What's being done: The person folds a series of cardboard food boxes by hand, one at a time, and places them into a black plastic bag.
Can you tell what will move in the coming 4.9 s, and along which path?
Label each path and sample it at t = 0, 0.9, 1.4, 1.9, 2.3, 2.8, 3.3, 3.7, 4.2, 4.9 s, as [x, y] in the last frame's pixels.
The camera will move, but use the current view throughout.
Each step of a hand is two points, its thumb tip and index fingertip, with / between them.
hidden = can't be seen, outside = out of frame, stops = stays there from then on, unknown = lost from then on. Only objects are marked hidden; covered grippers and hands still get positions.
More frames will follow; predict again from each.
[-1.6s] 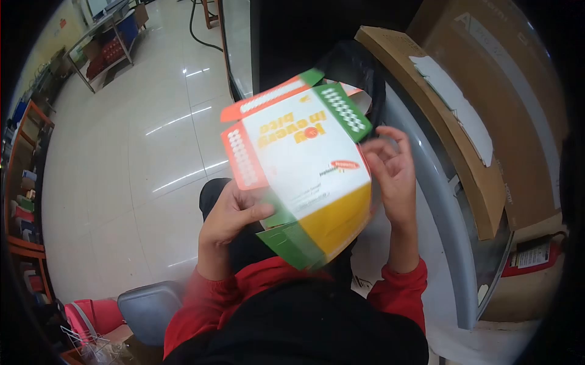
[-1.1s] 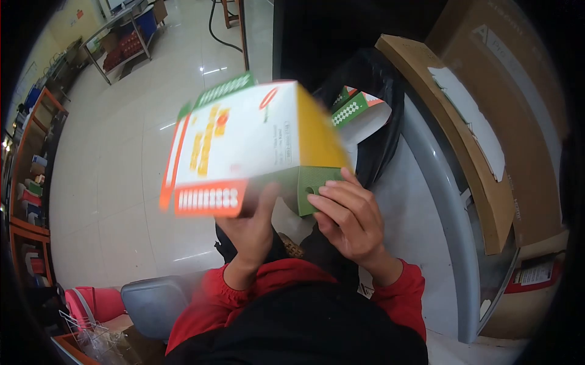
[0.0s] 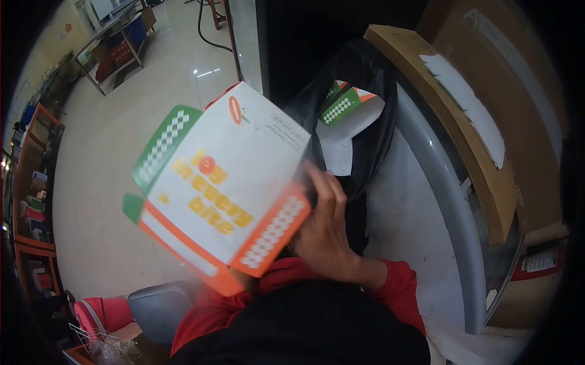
printed cardboard food box: [233, 178] [332, 173] [332, 179] [322, 166] [324, 164] [298, 172] [268, 173] [282, 190] [279, 176] [310, 167]
left hand: [274, 205]/[262, 185] [290, 203]/[283, 193] [272, 175]/[265, 171] [304, 207]/[300, 200] [308, 218]/[312, 202] [262, 188]/[261, 174] [258, 193]/[242, 184] [287, 204]/[290, 186] [292, 199]/[285, 187] [285, 191]/[285, 174]
right hand: [295, 213]/[290, 181] [328, 188]/[333, 173] [316, 217]/[310, 213] [322, 215]/[321, 207] [329, 207]/[325, 188] [348, 163]/[368, 139] [295, 225]/[285, 216] [311, 198]/[317, 192] [305, 201]/[303, 184] [311, 195]/[315, 172]

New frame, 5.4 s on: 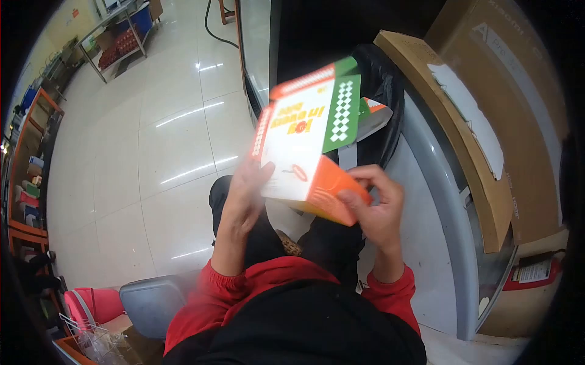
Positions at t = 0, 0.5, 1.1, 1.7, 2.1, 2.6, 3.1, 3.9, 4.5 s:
printed cardboard food box: [311, 151] [312, 172] [300, 177] [294, 170] [298, 198] [297, 217] [285, 194] [286, 180] [282, 190]
left hand: [269, 160]/[269, 141] [296, 160]/[269, 96] [277, 176]/[261, 170] [276, 187]/[274, 181] [299, 216]/[300, 214] [275, 183]/[265, 199] [283, 192]/[264, 163] [277, 171]/[271, 162] [292, 188]/[289, 181]
right hand: [341, 190]/[348, 179] [358, 216]/[356, 213] [329, 159]/[339, 143] [304, 197]/[311, 188] [311, 223]/[312, 207] [329, 195]/[321, 204] [304, 241]/[308, 182] [317, 193]/[322, 185] [310, 184]/[317, 179]

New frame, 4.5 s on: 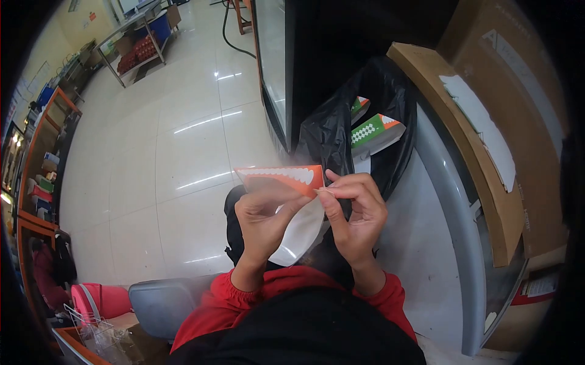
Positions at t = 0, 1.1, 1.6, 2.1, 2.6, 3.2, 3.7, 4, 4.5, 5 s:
printed cardboard food box: [294, 201] [409, 112] [376, 144] [364, 148] stops
printed cardboard food box: [483, 129] [483, 129] [483, 129] [483, 129] [490, 135] [443, 166] [283, 251] [285, 249] [318, 240] [337, 230]
black plastic bag: [356, 128] [356, 128] [363, 155] [352, 148] [348, 143] stops
left hand: [303, 199]/[300, 193] [383, 178]/[392, 170] [346, 184]/[344, 181] [322, 117]/[309, 117] [321, 175]/[314, 165] [406, 166]/[400, 105] [277, 211]/[273, 222] [298, 233]/[290, 235] [321, 240]/[317, 231] [332, 242]/[329, 235]
right hand: [319, 196]/[326, 191] [360, 228]/[380, 181] [386, 209]/[391, 204] [406, 158]/[409, 156] [467, 117]/[471, 113] [474, 169]/[495, 151] [294, 267]/[295, 267] [308, 256]/[312, 253] [334, 249]/[346, 242] [342, 254]/[350, 247]

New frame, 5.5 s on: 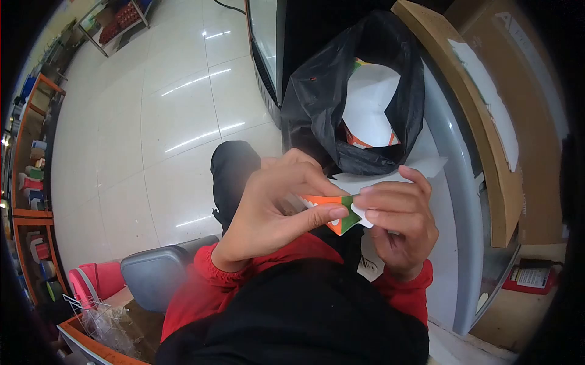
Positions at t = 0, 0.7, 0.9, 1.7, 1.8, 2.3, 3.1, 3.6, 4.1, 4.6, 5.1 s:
printed cardboard food box: [347, 201] [337, 202] [269, 205] [292, 157] [291, 152] [288, 149] [308, 148] [295, 112] [223, 127] [288, 146] [254, 174]
left hand: [344, 215]/[340, 197] [351, 235]/[348, 222] [318, 277]/[296, 236] [293, 158]/[301, 151] [298, 158]/[292, 152] [293, 164]/[297, 150] [313, 179]/[314, 170] [264, 144]/[272, 131] [194, 126]/[215, 94] [271, 144]/[280, 134] [237, 188]/[203, 166]
right hand: [356, 216]/[370, 214] [354, 231]/[359, 211] [303, 228]/[298, 220] [321, 194]/[322, 164] [325, 189]/[328, 171] [320, 154]/[328, 154] [327, 169]/[329, 127] [302, 141]/[364, 83] [318, 175]/[324, 162] [338, 178]/[356, 166] [358, 143]/[371, 130]

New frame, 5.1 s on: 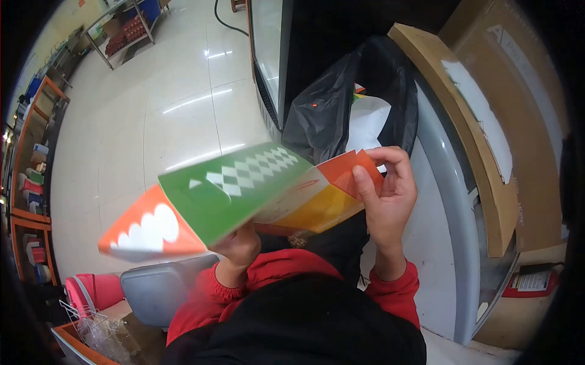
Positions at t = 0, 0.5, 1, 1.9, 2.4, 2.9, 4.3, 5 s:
printed cardboard food box: [265, 196] [274, 167] [263, 166] [273, 174] [275, 174] [280, 188] [275, 174] [297, 178]
left hand: [247, 208]/[216, 188] [253, 172]/[252, 158] [256, 199]/[251, 173] [268, 199]/[267, 177] [274, 197]/[275, 176] [251, 210]/[233, 172] [267, 197]/[266, 173] [280, 195]/[288, 180]
right hand: [356, 169]/[367, 156] [351, 214]/[362, 217] [351, 198]/[369, 194] [345, 217]/[355, 210] [335, 229]/[343, 219] [370, 214]/[366, 176] [346, 212]/[356, 205] [348, 192]/[349, 167]

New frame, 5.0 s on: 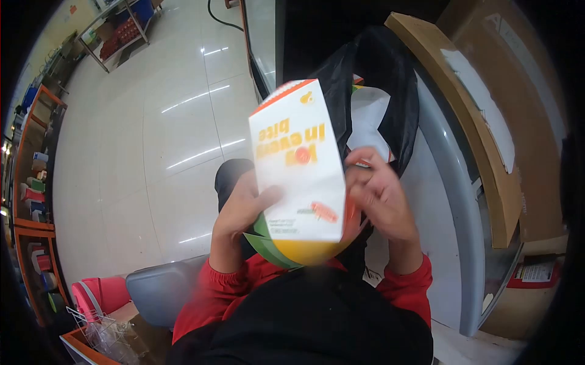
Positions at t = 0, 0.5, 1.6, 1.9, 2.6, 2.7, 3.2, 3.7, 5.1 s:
printed cardboard food box: [297, 173] [296, 173] [219, 184] [241, 146] [324, 158] [323, 159] [312, 156] [303, 187] [280, 179]
left hand: [281, 191]/[288, 175] [267, 182]/[271, 165] [280, 184]/[265, 162] [265, 171]/[268, 163] [277, 187]/[272, 173] [281, 190]/[276, 180] [286, 180]/[281, 177] [292, 202]/[293, 189] [284, 179]/[281, 178]
right hand: [351, 186]/[350, 160] [357, 132]/[375, 117] [300, 191]/[292, 168] [293, 212]/[279, 181] [312, 175]/[320, 156] [318, 174]/[327, 157] [305, 195]/[307, 198] [314, 181]/[315, 157] [299, 184]/[297, 169]

